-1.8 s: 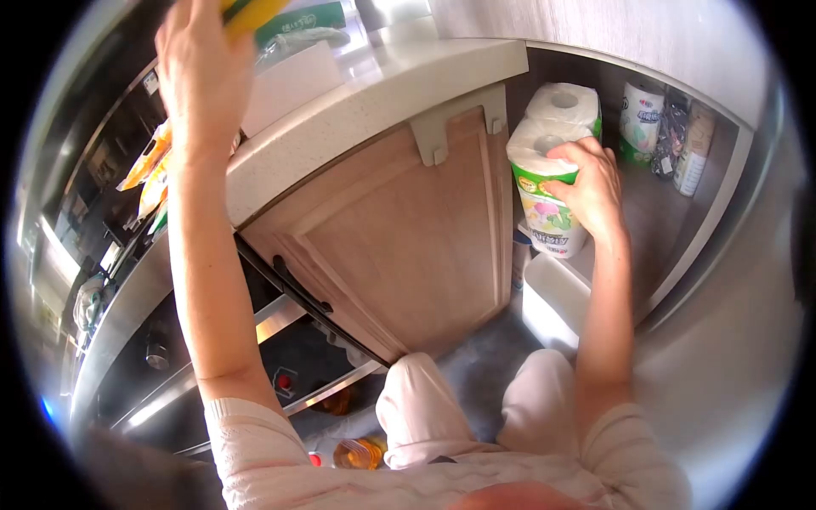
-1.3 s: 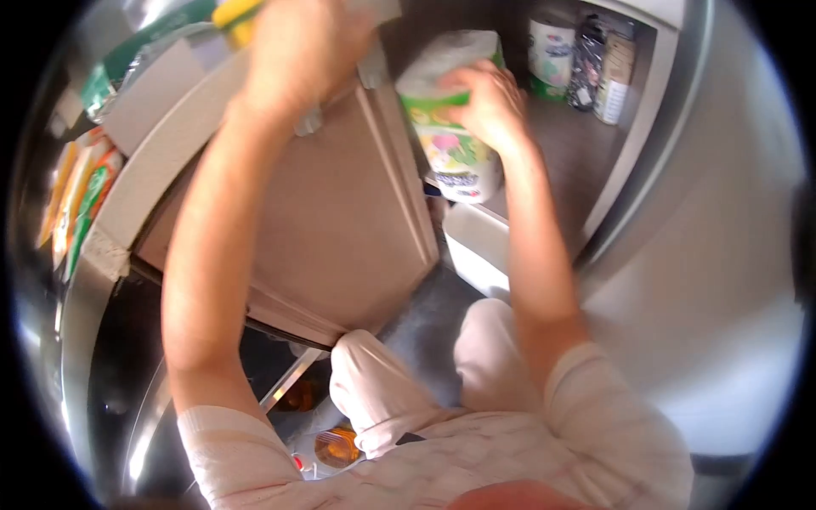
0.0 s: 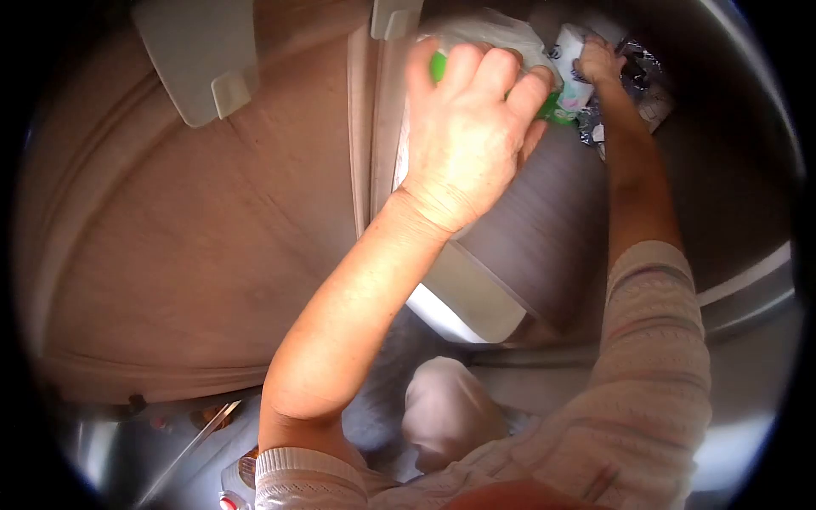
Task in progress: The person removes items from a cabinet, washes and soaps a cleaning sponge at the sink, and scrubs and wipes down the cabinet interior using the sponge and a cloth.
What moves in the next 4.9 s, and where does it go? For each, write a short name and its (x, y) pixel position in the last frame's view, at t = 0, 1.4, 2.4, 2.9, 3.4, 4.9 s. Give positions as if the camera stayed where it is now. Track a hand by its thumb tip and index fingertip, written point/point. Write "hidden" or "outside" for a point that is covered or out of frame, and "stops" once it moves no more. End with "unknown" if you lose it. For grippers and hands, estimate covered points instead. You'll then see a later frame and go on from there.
two-roll paper towel pack: (472, 70) (460, 155) (556, 78) hidden hidden hidden
opened paper towel pack with one roll: (570, 74) (557, 135) (586, 141) (606, 146) (472, 467) hidden
left hand: (530, 124)/(549, 81) (549, 135)/(546, 78) (577, 208)/(596, 115) (592, 474)/(636, 284) unknown
right hand: (576, 62)/(587, 40) (535, 111)/(568, 94) (551, 135)/(587, 143) (563, 188)/(606, 201) (611, 465)/(564, 407) unknown

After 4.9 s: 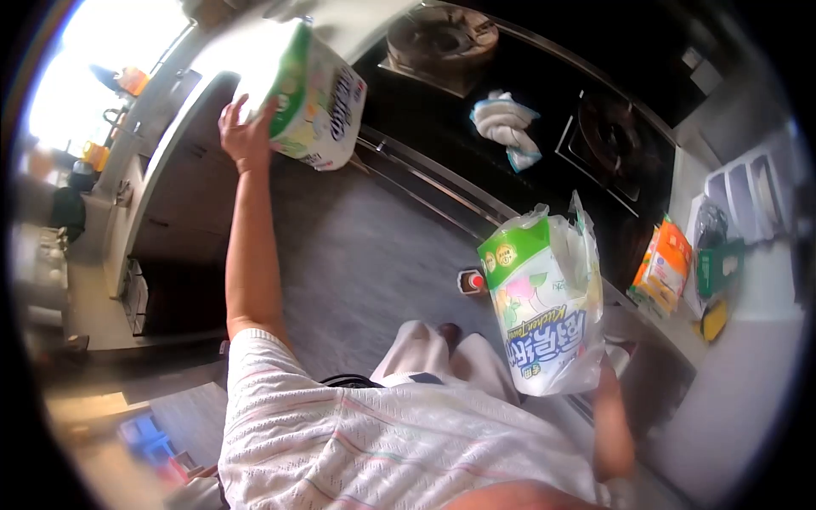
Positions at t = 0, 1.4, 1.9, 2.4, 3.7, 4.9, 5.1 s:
two-roll paper towel pack: (306, 99) (202, 24) (202, 24) (202, 24) hidden hidden hidden
opened paper towel pack with one roll: (546, 300) outside outside outside hidden hidden hidden
plastic-wrapped black and purple bottle: (651, 381) (651, 381) (651, 381) (651, 381) (651, 381) (683, 428) (682, 427)
left hand: (271, 101)/(248, 97) outside outside (347, 100)/(342, 70) (476, 448)/(473, 449) (639, 419)/(647, 417) (639, 419)/(646, 417)
right hand: (578, 350)/(572, 327) outside outside (409, 259)/(404, 232) (528, 442)/(523, 441) (669, 444)/(680, 450) (672, 443)/(677, 444)

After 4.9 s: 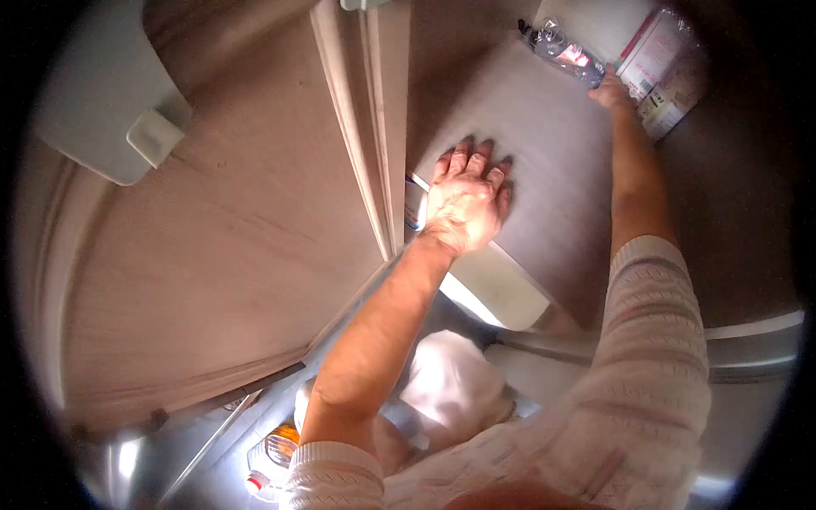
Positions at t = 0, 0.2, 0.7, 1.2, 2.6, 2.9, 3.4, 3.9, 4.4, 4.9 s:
plastic-wrapped black and purple bottle: (565, 54) (564, 58) (549, 90) (498, 144) (524, 134) (536, 115) (572, 94) (551, 115) (550, 132) (563, 83)
sleeve of paper cups: (668, 107) (668, 107) (668, 107) (668, 107) (668, 107) (667, 73) (604, 71) stops
bunch of flat red and white packets: (654, 54) (654, 54) (654, 54) (654, 54) (654, 54) (654, 54) (667, 59) (668, 64) (649, 40) (648, 36)
left hand: (502, 189)/(504, 162) (504, 189)/(504, 163) (515, 186)/(479, 134) (485, 158)/(467, 129) (461, 158)/(458, 142) (446, 138)/(458, 129) (472, 132)/(471, 118) (489, 170)/(473, 131) (485, 179)/(470, 134) (493, 156)/(480, 117)
right hand: (594, 89)/(611, 66) (594, 84)/(597, 73) (561, 108)/(563, 97) (531, 129)/(519, 119) (687, 73)/(681, 68) (680, 46)/(672, 42) (691, 54)/(685, 50) (681, 61)/(674, 57) (679, 39)/(669, 34) (693, 33)/(700, 42)

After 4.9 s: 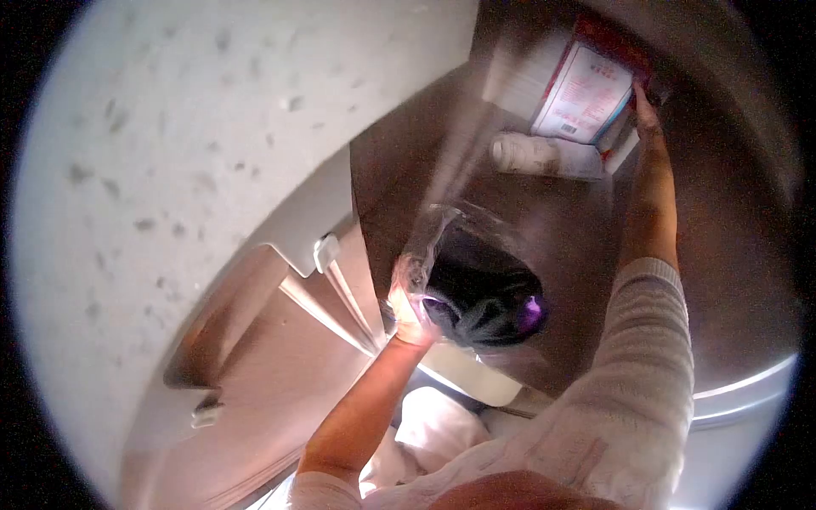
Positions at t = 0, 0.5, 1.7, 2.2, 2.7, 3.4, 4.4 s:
plastic-wrapped black and purple bottle: (479, 291) (480, 290) (469, 272) hidden hidden (492, 413) hidden
bunch of flat red and white packets: (590, 89) (596, 94) (528, 97) hidden hidden (434, 270) outside
left hand: (445, 284)/(430, 251) (450, 281)/(435, 248) (461, 297)/(432, 270) unknown
right hand: (635, 79)/(643, 80) (639, 70)/(653, 70) (573, 136)/(579, 125) unknown

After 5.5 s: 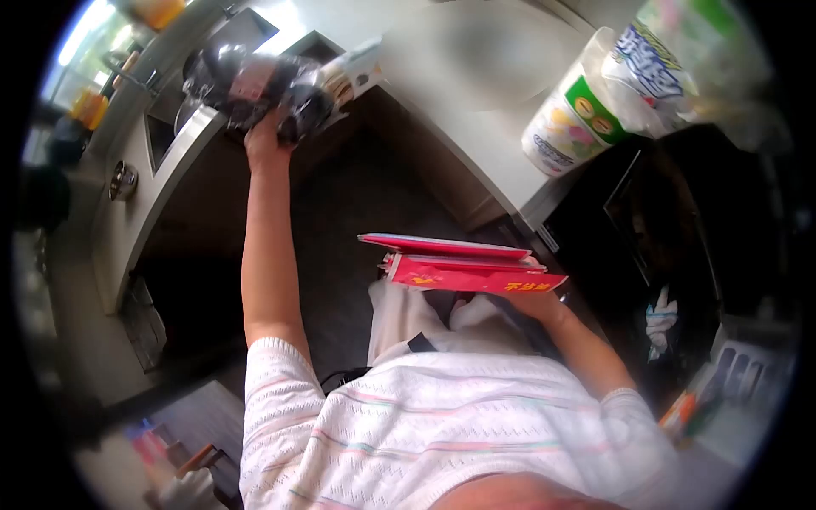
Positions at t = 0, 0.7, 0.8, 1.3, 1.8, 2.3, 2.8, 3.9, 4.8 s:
plastic-wrapped black and purple bottle: (252, 89) (318, 31) hidden hidden hidden hidden hidden (283, 66) (283, 66)
sleeve of paper cups: (351, 74) hidden hidden hidden hidden hidden hidden (234, 96) (234, 96)
bunch of flat red and white packets: (462, 265) (438, 215) (436, 198) (411, 188) (354, 194) (336, 208) (368, 248) (297, 260) (307, 254)
black metal cart with plastic-covered top: (150, 325) (150, 325) (150, 325) (150, 325) (150, 325) (150, 325) (150, 325) (150, 325) (192, 343)
left hand: (282, 102)/(275, 96) (307, 8)/(323, 17) (304, 5)/(321, 13) (301, 46)/(312, 47) (307, 203)/(316, 204) (296, 232)/(302, 231) (327, 274)/(342, 283) (218, 305)/(231, 304) (199, 383)/(198, 382)
right hand: (486, 288)/(487, 263) (443, 240)/(456, 219) (440, 231)/(455, 208) (460, 200)/(455, 186) (416, 197)/(412, 191) (387, 210)/(384, 204) (408, 256)/(401, 245) (303, 252)/(309, 246) (304, 238)/(316, 236)

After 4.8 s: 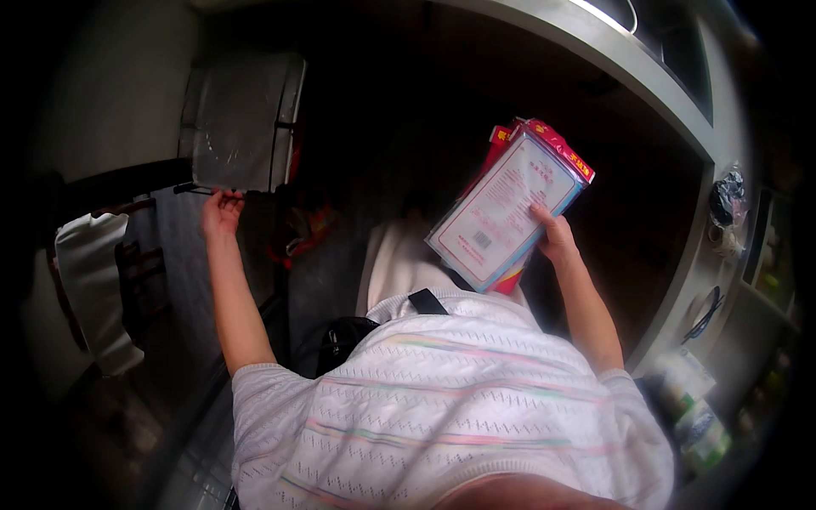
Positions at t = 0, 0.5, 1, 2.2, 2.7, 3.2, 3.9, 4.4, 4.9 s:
bunch of flat red and white packets: (510, 208) (523, 211) (515, 211) (504, 206) (464, 129) (430, 60) (454, 40) outside outside
black metal cart with plastic-covered top: (242, 124) (249, 159) (232, 154) stops
wooden cabinet door with dark handle: hidden hidden hidden (389, 18) (311, 67) (316, 51) (388, 107) (386, 94) (355, 94)
left hand: (219, 190)/(219, 186) (214, 191)/(198, 181) (498, 247)/(506, 229) (426, 48)/(402, 33) (347, 104)/(316, 103) (342, 125)/(320, 120) (420, 175)/(392, 172) (411, 147)/(384, 144) (377, 152)/(346, 151)
right hand: (534, 207)/(529, 200) (557, 203)/(540, 197) (548, 218)/(534, 211) (522, 226)/(524, 214) (482, 142)/(481, 135) (429, 63)/(431, 56) (455, 47)/(456, 41) outside outside

